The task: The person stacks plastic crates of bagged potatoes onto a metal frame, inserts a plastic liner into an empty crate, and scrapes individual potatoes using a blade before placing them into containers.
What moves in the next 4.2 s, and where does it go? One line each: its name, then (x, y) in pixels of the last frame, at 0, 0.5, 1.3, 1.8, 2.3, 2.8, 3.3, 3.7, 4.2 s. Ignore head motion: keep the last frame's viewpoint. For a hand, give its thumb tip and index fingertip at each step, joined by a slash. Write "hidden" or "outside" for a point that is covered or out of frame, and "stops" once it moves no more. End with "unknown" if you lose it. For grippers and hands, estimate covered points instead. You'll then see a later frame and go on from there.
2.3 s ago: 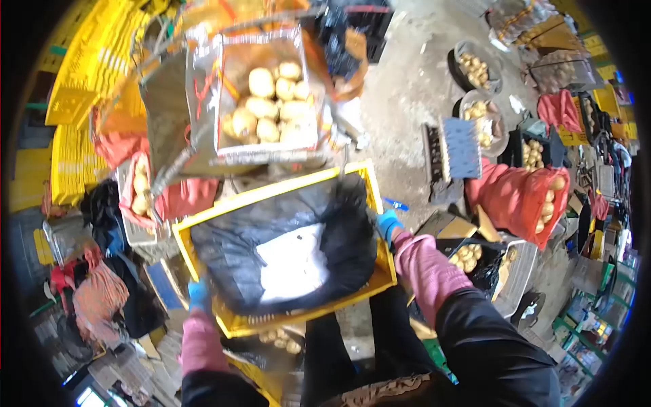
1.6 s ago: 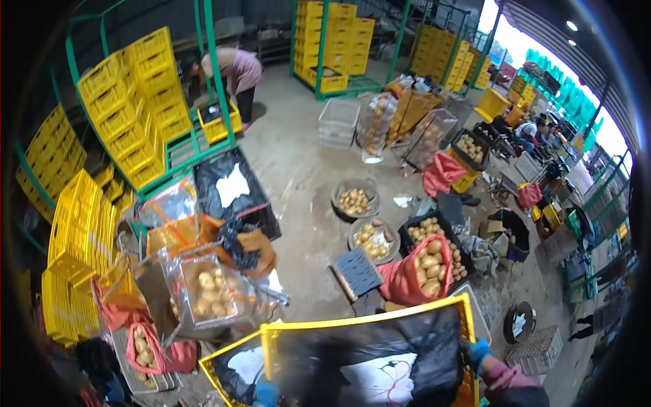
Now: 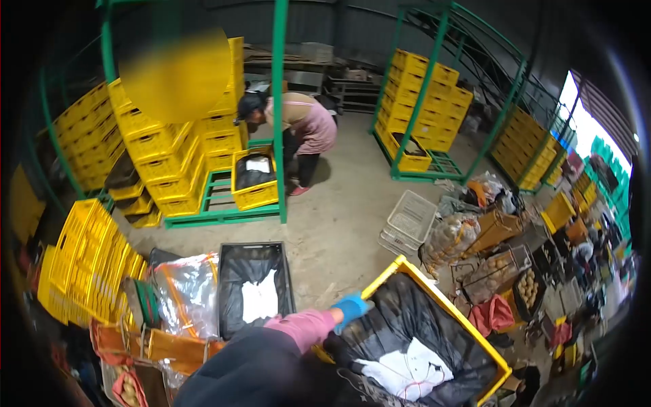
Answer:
yellow crate with bagged potatoes: (409, 351) (409, 245) (382, 172) (362, 160) (319, 172) (272, 191) (215, 173) (196, 151) (202, 149)
left hand: (374, 304)/(365, 301) (361, 221)/(353, 223) (349, 159)/(343, 163) (322, 165)/(316, 170) (290, 221)/(287, 223) (300, 261)/(296, 262) (227, 223)/(228, 222) (174, 187)/(175, 188) (169, 181)/(170, 180)
right hand: (470, 401)/(464, 405) (468, 297)/(466, 299) (448, 219)/(445, 225) (422, 182)/(419, 185) (336, 149)/(340, 150) (253, 158)/(254, 161) (204, 156)/(208, 158) (219, 131)/(221, 133) (238, 139)/(240, 141)

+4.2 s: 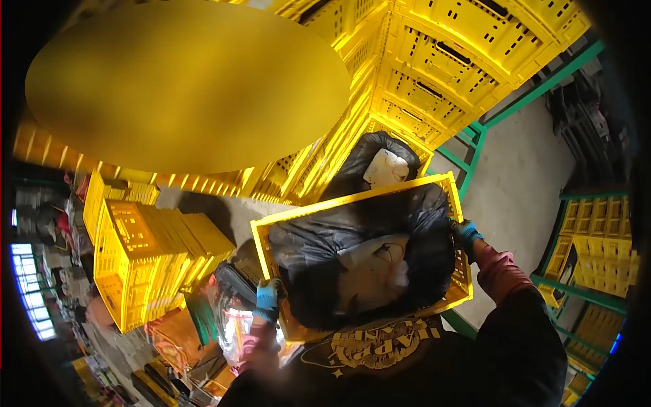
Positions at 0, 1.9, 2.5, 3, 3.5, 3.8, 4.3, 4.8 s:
yellow crate with bagged potatoes: (363, 259) (379, 172) (388, 171) (380, 184) stops
left hand: (275, 278)/(275, 279) (351, 249)/(354, 239) (335, 246)/(331, 242) (315, 362)/(315, 361) (378, 405)/(381, 403) (409, 401)/(411, 400) (428, 383)/(429, 381) (445, 347)/(449, 343)
right hand: (450, 219)/(449, 222) (415, 200)/(418, 202) (412, 202)/(418, 207) (414, 223)/(417, 221) (377, 274)/(376, 270) (316, 324)/(316, 321) (337, 365)/(337, 363) (367, 396)/(364, 392)

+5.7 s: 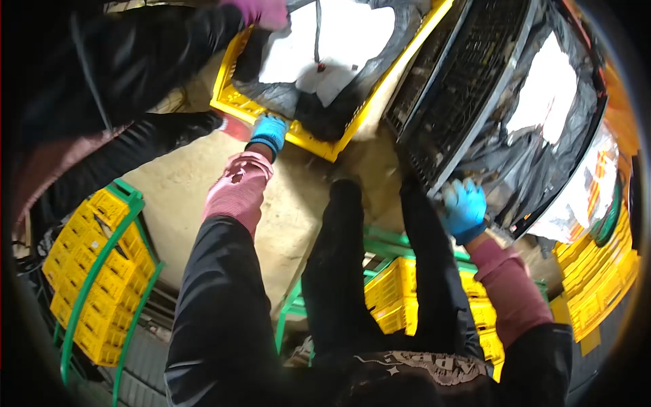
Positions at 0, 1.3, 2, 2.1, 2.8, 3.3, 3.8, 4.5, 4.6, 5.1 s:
yellow crate with bagged potatoes: (325, 51) (283, 104) outside outside outside (486, 403) (467, 385) (444, 375) (441, 374) (439, 387)
left hand: (281, 132)/(283, 125) (335, 222)/(330, 213) (397, 377)/(386, 364) (418, 395)/(410, 383) (523, 379)/(522, 370) (522, 370)/(521, 366) (525, 370)/(522, 367) (512, 374)/(508, 366) (509, 372)/(504, 365) (504, 367)/(501, 352)
right hand: (438, 203)/(442, 187) (487, 276)/(497, 251) (533, 318)/(530, 306) (531, 337)/(524, 328) (574, 280)/(556, 280) (555, 315)/(551, 309) (542, 334)/(544, 324) (483, 335)/(483, 321) (470, 338)/(470, 325) (467, 389)/(468, 383)

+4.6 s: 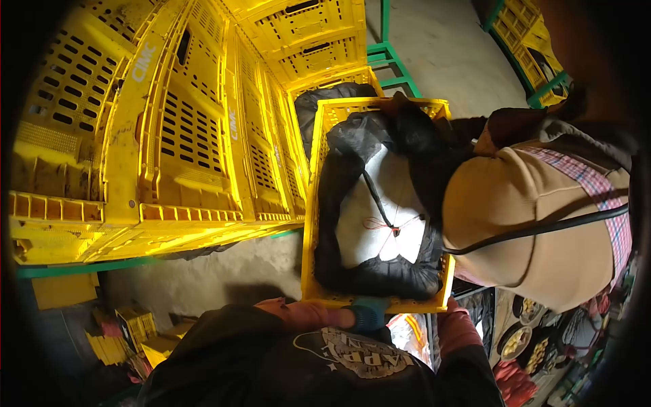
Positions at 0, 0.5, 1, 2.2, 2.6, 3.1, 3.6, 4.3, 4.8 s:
yellow crate with bagged potatoes: (378, 206) (377, 198) (368, 175) (350, 143) (358, 168) stops
empty yellow crate: hidden hidden hidden (232, 390) (232, 390) (232, 394) (230, 399) (237, 386) (220, 384)
black mesh liner bag: hidden hidden hidden hidden hidden hidden hidden (283, 370) (339, 344)
left hand: (390, 317)/(388, 306) (408, 308)/(401, 299) (418, 276)/(415, 266) (289, 314)/(290, 314) (242, 351)/(239, 346) (188, 361)/(182, 369) (183, 364)/(182, 369) (240, 329)/(243, 331) (323, 331)/(326, 334)
right hand: (457, 277)/(445, 274) (464, 279)/(453, 276) (415, 264)/(418, 253) (376, 196)/(372, 183) (355, 202)/(358, 199) (209, 270)/(209, 266) (161, 291)/(162, 291) (172, 376)/(178, 373) (178, 377)/(175, 377)

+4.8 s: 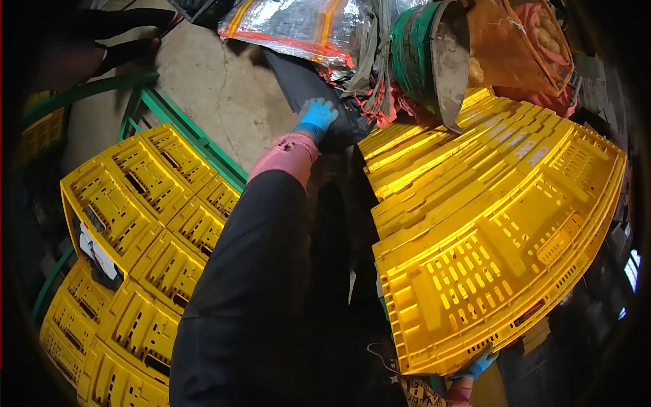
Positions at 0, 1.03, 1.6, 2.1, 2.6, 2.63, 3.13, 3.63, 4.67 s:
empty yellow crate: (509, 259) (508, 244) (525, 249) stops
black mesh liner bag: (310, 90) (350, 23) hidden (547, 381) (538, 354) (544, 357) hidden outside (548, 390)
right hand: (491, 344)/(495, 342) (484, 334)/(494, 333) outside (537, 362)/(545, 352) (543, 362)/(553, 355) (547, 363)/(557, 357) unknown

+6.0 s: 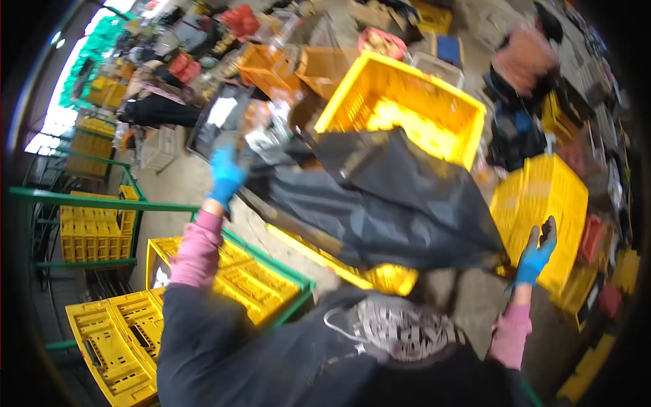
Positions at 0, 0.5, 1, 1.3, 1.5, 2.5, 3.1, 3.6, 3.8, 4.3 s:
empty yellow crate: (381, 163) (381, 163) (381, 163) (381, 163) (381, 163) (381, 163) (381, 163) (381, 163) (380, 186) (381, 175)
black mesh liner bag: (376, 203) (370, 191) (397, 159) (405, 152) (398, 163) (364, 168) (358, 183) (357, 205) (354, 203) (378, 188)
left hand: (251, 156)/(242, 138) (326, 103)/(333, 91) (330, 67)/(336, 64) (353, 46)/(351, 44) (340, 77)/(335, 74) (276, 198)/(282, 175) (290, 231)/(292, 218) (277, 262)/(280, 257) (264, 245)/(265, 241) (292, 254)/(291, 250)
right hand: (534, 232)/(546, 222) (470, 163)/(477, 152) (506, 138)/(505, 126) (492, 106)/(491, 101) (480, 136)/(478, 133) (436, 240)/(439, 227) (415, 246)/(398, 225) (405, 312)/(392, 303) (395, 312)/(381, 305) (405, 304)/(405, 303)

